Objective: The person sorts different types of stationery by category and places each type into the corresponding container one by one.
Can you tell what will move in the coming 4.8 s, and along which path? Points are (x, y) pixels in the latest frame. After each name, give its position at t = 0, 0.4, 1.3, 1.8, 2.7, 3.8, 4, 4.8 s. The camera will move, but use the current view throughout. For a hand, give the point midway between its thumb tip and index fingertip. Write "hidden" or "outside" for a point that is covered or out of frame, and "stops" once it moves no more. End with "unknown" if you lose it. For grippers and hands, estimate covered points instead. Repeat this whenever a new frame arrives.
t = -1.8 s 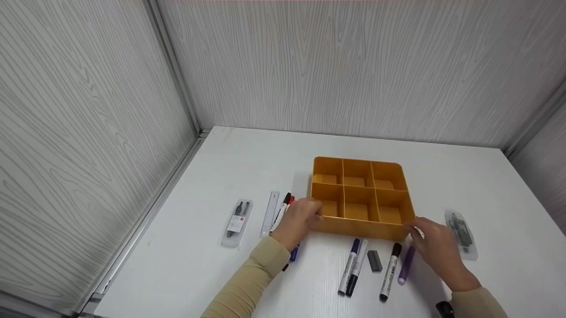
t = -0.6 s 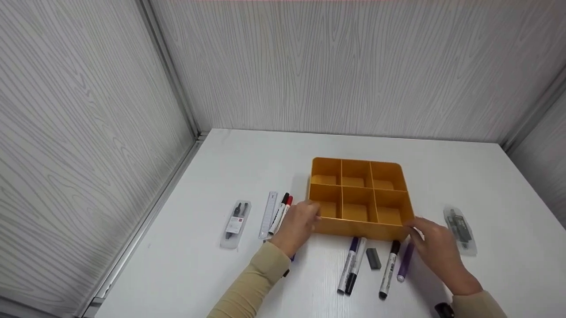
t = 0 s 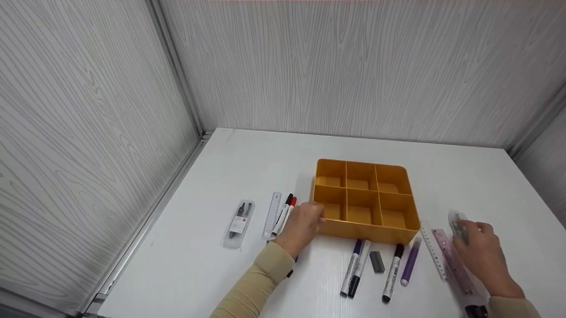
clear plastic compass case: (461, 230) (462, 233) (459, 228) (443, 206) (399, 222) (394, 220) stops
right hand: (451, 226) (460, 235) (462, 232) (446, 214) (401, 219) (387, 220) (396, 220) (450, 244)

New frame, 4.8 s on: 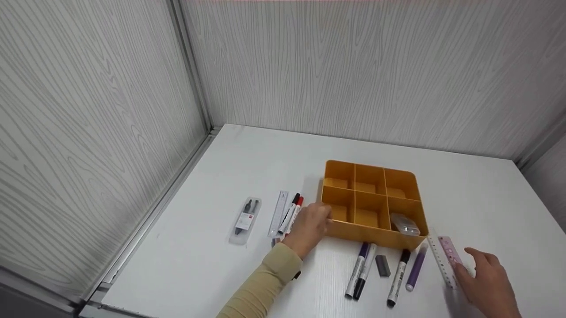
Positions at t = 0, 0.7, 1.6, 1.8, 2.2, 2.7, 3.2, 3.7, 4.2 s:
pink ruler: (453, 258) (457, 266) (458, 264) (459, 260) (457, 245) (442, 233) (411, 226) (384, 222) (374, 224)
right hand: (457, 252) (464, 281) (468, 285) (470, 280) (467, 263) (451, 245) (422, 236) (398, 231) (378, 228)

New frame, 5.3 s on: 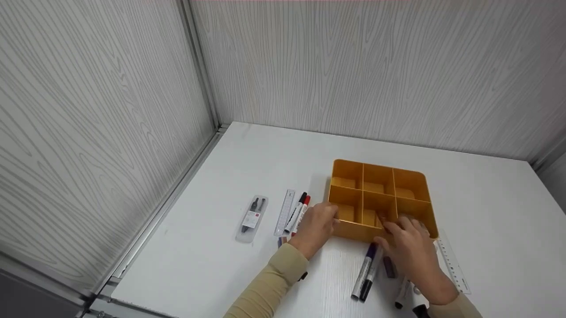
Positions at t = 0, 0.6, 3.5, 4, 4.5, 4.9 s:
clear white ruler: (454, 265) (454, 265) (450, 262) (455, 247) (457, 225) (433, 216)
right hand: (376, 227) (416, 226) (458, 281) (463, 268) (465, 246) (444, 236)

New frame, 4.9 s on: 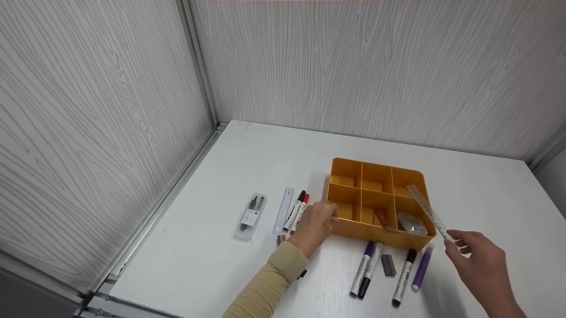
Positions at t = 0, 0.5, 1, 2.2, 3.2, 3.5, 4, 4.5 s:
clear white ruler: (431, 214) (399, 215) (386, 221) (372, 217) stops
right hand: (441, 234) (413, 230) (392, 229) (368, 224) (429, 225) (430, 242) (412, 266) (409, 273)

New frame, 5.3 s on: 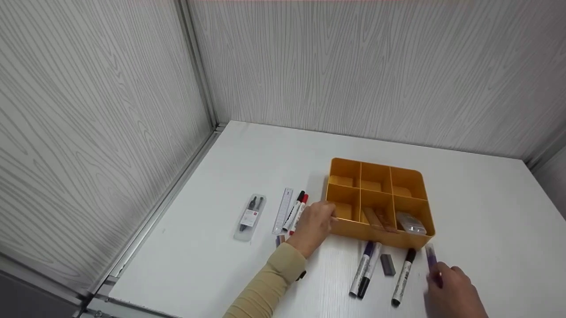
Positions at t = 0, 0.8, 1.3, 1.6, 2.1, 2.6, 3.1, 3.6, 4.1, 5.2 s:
purple pen with clear cap: (433, 266) (458, 240) (423, 223) (398, 220) (366, 221) (352, 217) (348, 215) (347, 212) (348, 209) (352, 213)
right hand: (423, 274) (454, 245) (423, 228) (399, 224) (367, 222) (350, 218) (345, 216) (347, 214) (344, 213) (393, 214)

